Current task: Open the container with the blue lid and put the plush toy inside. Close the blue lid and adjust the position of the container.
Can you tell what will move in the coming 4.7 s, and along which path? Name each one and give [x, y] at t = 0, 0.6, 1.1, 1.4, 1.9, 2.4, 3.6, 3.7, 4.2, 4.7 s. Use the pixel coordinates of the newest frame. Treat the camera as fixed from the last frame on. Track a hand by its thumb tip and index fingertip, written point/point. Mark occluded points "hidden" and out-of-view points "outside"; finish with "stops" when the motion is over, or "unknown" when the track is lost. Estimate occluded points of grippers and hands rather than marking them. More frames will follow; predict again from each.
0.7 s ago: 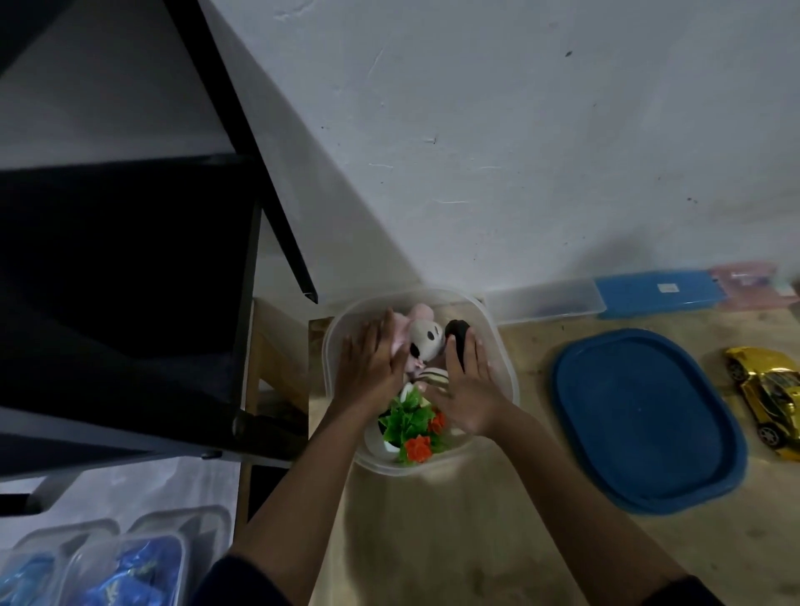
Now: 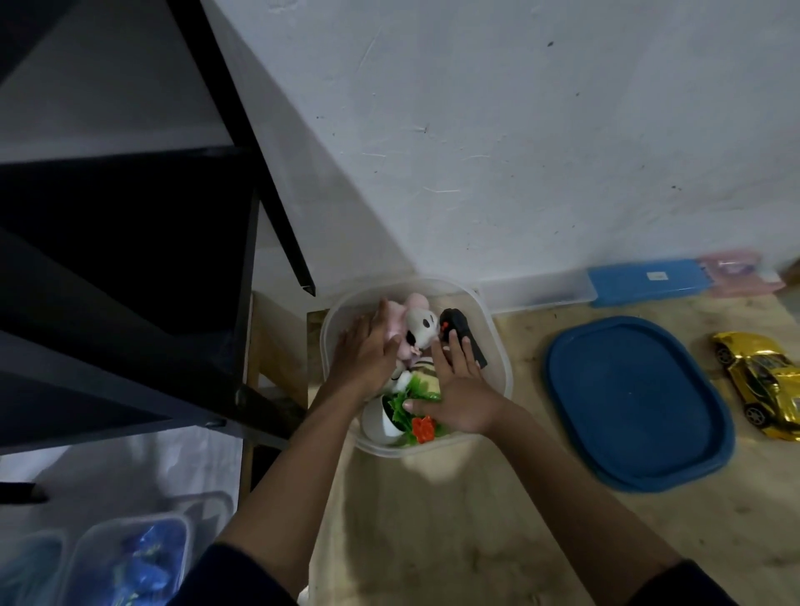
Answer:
blue plastic lid: [638, 401] [638, 401] [622, 401] [619, 404] [560, 368] [426, 370] [419, 363] [419, 363] [420, 352] [424, 349]
left hand: [395, 330]/[384, 297] [505, 323]/[492, 298] [595, 411]/[554, 381] [579, 422]/[552, 384] [503, 382]/[481, 339] [355, 382]/[334, 351] [341, 365]/[328, 336] [341, 364]/[328, 336] [368, 343]/[328, 311] [385, 341]/[337, 303]
right hand: [402, 401]/[434, 334] [571, 355]/[568, 312] [692, 386]/[694, 346] [708, 394]/[698, 354] [643, 347]/[641, 310] [496, 342]/[497, 308] [495, 344]/[497, 311] [495, 346]/[496, 311] [458, 340]/[487, 292] [451, 342]/[488, 284]

